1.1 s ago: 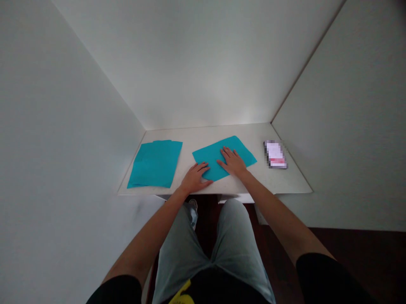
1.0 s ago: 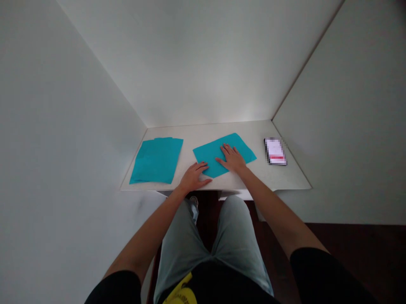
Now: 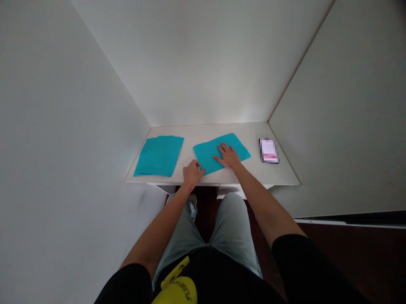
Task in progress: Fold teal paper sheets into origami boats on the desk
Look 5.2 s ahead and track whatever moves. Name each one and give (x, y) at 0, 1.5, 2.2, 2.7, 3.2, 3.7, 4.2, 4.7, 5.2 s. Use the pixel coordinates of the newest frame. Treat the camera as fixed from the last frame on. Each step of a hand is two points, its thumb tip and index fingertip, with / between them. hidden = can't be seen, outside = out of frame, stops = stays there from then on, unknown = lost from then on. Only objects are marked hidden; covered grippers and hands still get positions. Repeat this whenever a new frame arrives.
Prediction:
teal paper sheet: (220, 153) (218, 154) (219, 154) (219, 154) (214, 158) (214, 165) (198, 177) (213, 166) (211, 169)
left hand: (202, 169)/(200, 167) (217, 162)/(206, 147) (223, 157)/(219, 146) (220, 158)/(213, 147) (214, 172)/(206, 162) (196, 184)/(201, 181) (186, 163)/(188, 162) (194, 164)/(192, 167) (194, 166)/(195, 165)
right hand: (213, 155)/(217, 145) (225, 151)/(225, 143) (227, 154)/(225, 143) (227, 154)/(225, 143) (226, 149)/(224, 140) (229, 205)/(222, 176) (221, 184)/(219, 175) (230, 163)/(228, 160) (226, 169)/(227, 166)

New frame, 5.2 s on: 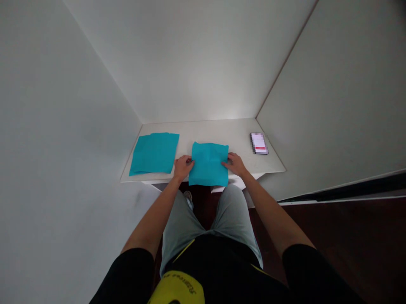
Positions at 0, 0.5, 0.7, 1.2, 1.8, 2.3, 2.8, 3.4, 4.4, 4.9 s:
left hand: (192, 162)/(193, 161) (186, 159)/(192, 159) (192, 160)/(196, 157) (210, 164)/(206, 153) (204, 164)/(194, 152) (208, 167)/(206, 156) (210, 168)/(203, 152) (208, 170)/(204, 155) (209, 170)/(205, 159) (209, 170)/(206, 160)
right hand: (223, 163)/(222, 160) (228, 160)/(222, 161) (227, 158)/(221, 159) (225, 154)/(221, 152) (211, 158)/(210, 150) (216, 156)/(222, 145) (214, 165)/(211, 157) (202, 163)/(203, 155) (205, 161)/(205, 154) (208, 165)/(207, 158)

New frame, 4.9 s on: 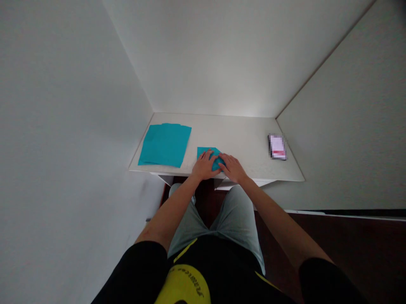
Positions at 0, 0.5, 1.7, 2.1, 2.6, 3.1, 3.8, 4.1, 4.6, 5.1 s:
teal paper sheet: (214, 158) (211, 159) (209, 159) (211, 163) (212, 162) (217, 165) (219, 167) (220, 169) (221, 169) (221, 164)
left hand: (220, 169)/(217, 157) (204, 155)/(196, 147) (219, 171)/(216, 161) (210, 172)/(206, 159) (209, 175)/(206, 160) (206, 175)/(206, 166) (212, 172)/(213, 165) (214, 177)/(217, 174) (211, 171)/(215, 165) (218, 183)/(219, 169)
right hand: (219, 163)/(218, 155) (218, 170)/(218, 158) (212, 157)/(209, 149) (211, 158)/(210, 150) (212, 157)/(210, 149) (224, 177)/(222, 164) (228, 168)/(224, 164) (228, 173)/(227, 169) (230, 169)/(227, 164) (221, 180)/(220, 167)

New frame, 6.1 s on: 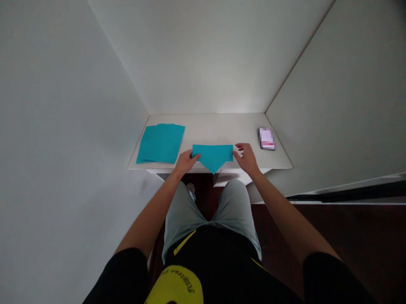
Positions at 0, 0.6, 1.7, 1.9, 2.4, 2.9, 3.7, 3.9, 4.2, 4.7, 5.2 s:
teal paper sheet: (213, 156) (212, 159) (212, 160) (213, 160) (209, 159) (209, 159) (213, 165) (214, 166) stops
left hand: (199, 155)/(197, 158) (199, 167)/(193, 157) (199, 163)/(198, 162) (203, 166)/(203, 162) (202, 162)/(200, 153) (202, 162)/(199, 154) (198, 165)/(198, 156) (198, 166)/(199, 158) (199, 165)/(200, 163) (202, 175)/(205, 166) (203, 172)/(206, 166)
right hand: (233, 149)/(234, 147) (208, 172)/(207, 163) (207, 174)/(207, 163) (205, 179)/(206, 163) (223, 170)/(219, 165) (220, 161)/(221, 158) (225, 162)/(224, 156) (225, 162)/(223, 157) (227, 166)/(220, 164) (220, 182)/(215, 163) (225, 180)/(224, 161)

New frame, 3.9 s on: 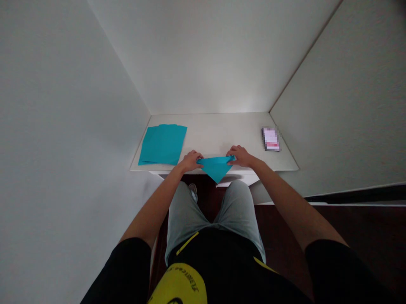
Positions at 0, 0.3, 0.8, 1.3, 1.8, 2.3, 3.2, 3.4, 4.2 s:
teal paper sheet: (216, 167) (217, 171) (216, 170) (217, 170) (218, 163) (216, 158) (216, 159) (216, 160) (222, 161)
left hand: (201, 167)/(201, 159) (202, 166)/(202, 164) (205, 176)/(208, 168) (206, 173)/(209, 167) (203, 165)/(204, 163) (203, 163)/(204, 163) (206, 173)/(207, 164) (206, 172)/(207, 164) (212, 169)/(210, 166)
right hand: (228, 163)/(226, 158) (231, 167)/(223, 165) (223, 183)/(217, 164) (228, 182)/(227, 162) (232, 166)/(231, 167) (231, 160)/(231, 162) (218, 173)/(223, 158) (221, 176)/(225, 159) (232, 158)/(233, 158)

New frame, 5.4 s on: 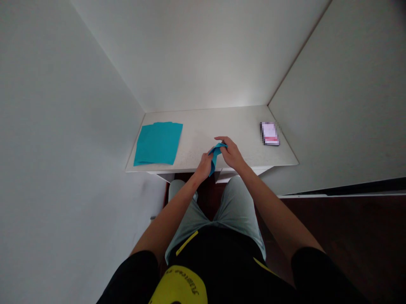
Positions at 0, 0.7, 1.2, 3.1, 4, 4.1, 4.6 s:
teal paper sheet: (216, 155) (216, 153) (215, 154) (216, 156) (212, 158) (213, 159) (214, 165)
left hand: (212, 152)/(216, 154) (206, 150)/(209, 146) (203, 158)/(208, 158) (207, 158)/(209, 156) (206, 155)/(207, 150) (205, 155)/(207, 151) (207, 173)/(209, 164)
right hand: (222, 147)/(214, 139) (224, 149)/(220, 144) (228, 157)/(221, 155) (237, 166)/(228, 157) (209, 167)/(211, 154) (216, 168)/(218, 154) (225, 168)/(220, 163)

